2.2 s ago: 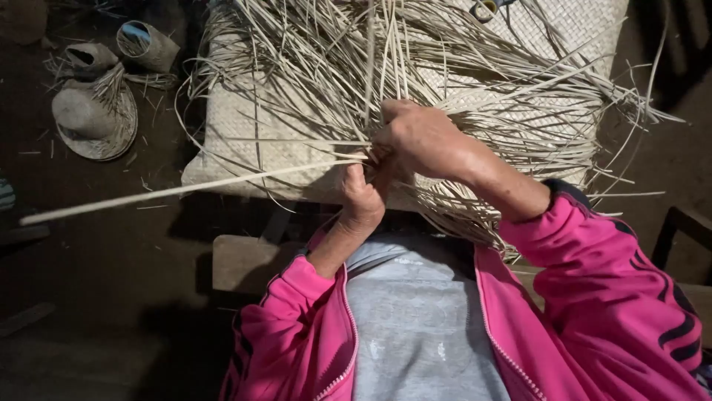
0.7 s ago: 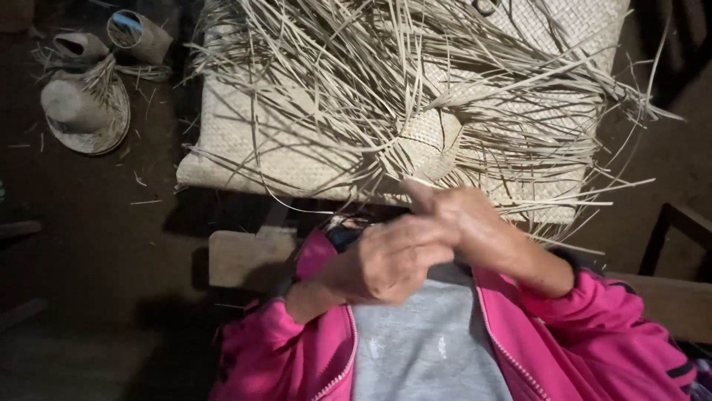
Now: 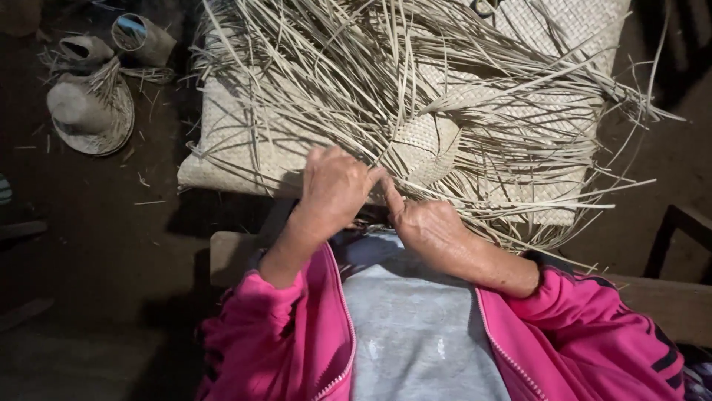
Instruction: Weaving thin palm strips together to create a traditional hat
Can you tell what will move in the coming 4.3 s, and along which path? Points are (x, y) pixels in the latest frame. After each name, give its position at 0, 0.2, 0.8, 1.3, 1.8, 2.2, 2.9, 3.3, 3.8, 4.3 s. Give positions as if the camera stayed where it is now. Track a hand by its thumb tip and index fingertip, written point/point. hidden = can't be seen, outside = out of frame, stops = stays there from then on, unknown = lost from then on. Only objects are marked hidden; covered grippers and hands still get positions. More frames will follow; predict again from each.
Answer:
partly woven palm hat with long loose strips: (425, 147) (425, 146) (423, 145) (416, 146) (410, 148) (411, 148) (422, 142) stops
left hand: (388, 173)/(359, 183) (377, 155)/(378, 181) (374, 165)/(369, 160) (368, 164)/(370, 165) (375, 160)/(371, 142) (368, 167)/(371, 170) (380, 162)/(379, 163) (373, 165)/(379, 162) (376, 150)/(381, 155) (380, 151)/(388, 155)
right hand: (396, 219)/(390, 178) (392, 221)/(390, 176) (411, 214)/(412, 179) (376, 171)/(372, 156) (384, 153)/(378, 153) (378, 155)/(369, 149) (387, 187)/(385, 170) (380, 161)/(382, 152) (389, 178)/(389, 171) (386, 164)/(383, 157)

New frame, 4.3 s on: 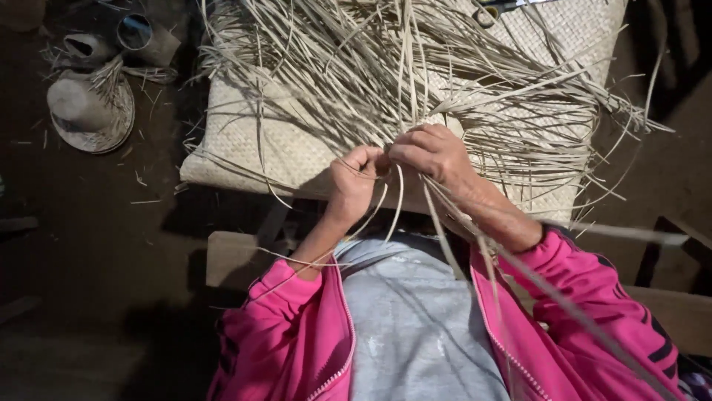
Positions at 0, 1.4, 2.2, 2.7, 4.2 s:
left hand: (382, 153)/(389, 157) (387, 162)/(389, 160) (387, 165)/(382, 173) (390, 154)/(394, 157) (400, 157)/(403, 157)
right hand: (389, 164)/(386, 157) (391, 150)/(390, 145) (393, 154)/(389, 145) (397, 173)/(399, 167) (396, 146)/(403, 139)

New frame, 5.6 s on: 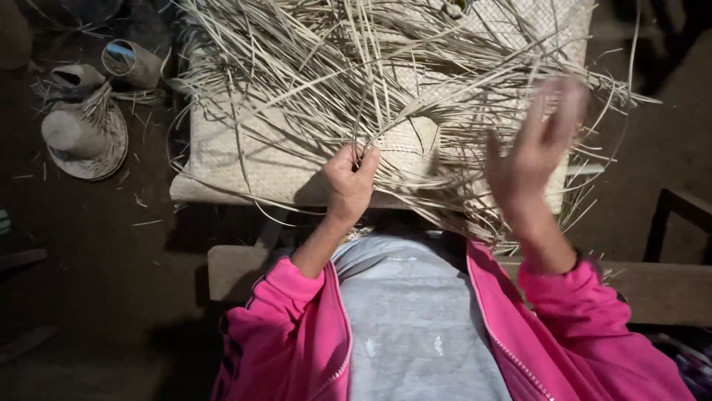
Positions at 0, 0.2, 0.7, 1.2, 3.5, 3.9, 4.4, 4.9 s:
left hand: (374, 149)/(365, 169) (373, 150)/(366, 169) (230, 97)/(235, 111) (389, 161)/(361, 186) (381, 148)/(368, 170) (388, 152)/(370, 179) (375, 150)/(370, 175) (367, 168)/(344, 158)
right hand: (492, 112)/(551, 82) (393, 195)/(413, 178) (396, 197)/(421, 205) (397, 200)/(413, 200) (278, 242)/(289, 243) (401, 157)/(423, 170) (375, 179)/(387, 197) (377, 174)/(384, 189)

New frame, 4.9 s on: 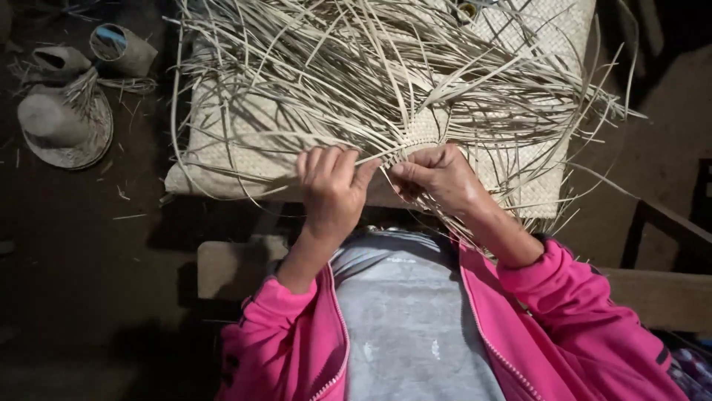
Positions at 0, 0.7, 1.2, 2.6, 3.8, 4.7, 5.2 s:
left hand: (381, 161)/(357, 151) (384, 164)/(383, 165) (377, 157)/(379, 155) (370, 155)/(378, 161) (379, 157)/(384, 158) (362, 168)/(372, 171) (382, 160)/(385, 161)
right hand: (388, 168)/(394, 184) (386, 158)/(392, 177) (440, 185)/(449, 213) (378, 166)/(378, 166) (390, 175)/(386, 169) (384, 162)/(379, 156) (387, 166)/(387, 162)

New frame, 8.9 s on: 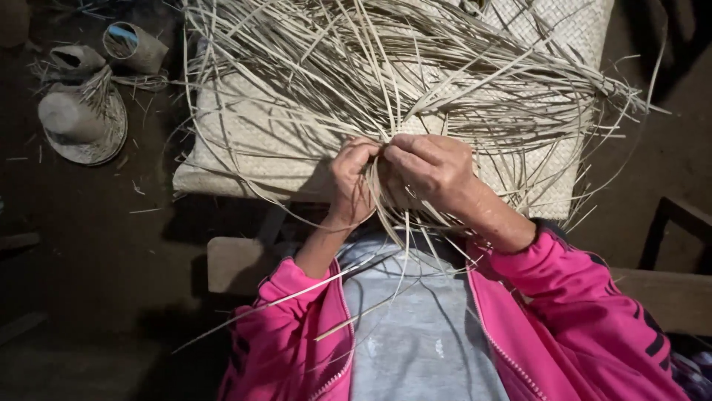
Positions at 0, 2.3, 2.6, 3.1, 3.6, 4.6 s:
partly woven palm hat with long loose strips: (417, 137) (417, 142) (416, 142) (406, 151) (402, 147) (393, 147)
left hand: (394, 161)/(382, 154) (383, 142)/(374, 161) (385, 144)/(377, 163) (305, 94)/(309, 99) (202, 48)/(188, 63) unknown
right hand: (390, 157)/(390, 156) (635, 141)/(586, 121) (465, 204)/(459, 166) (407, 204)/(416, 210) (372, 197)/(406, 189) (391, 184)/(392, 176)

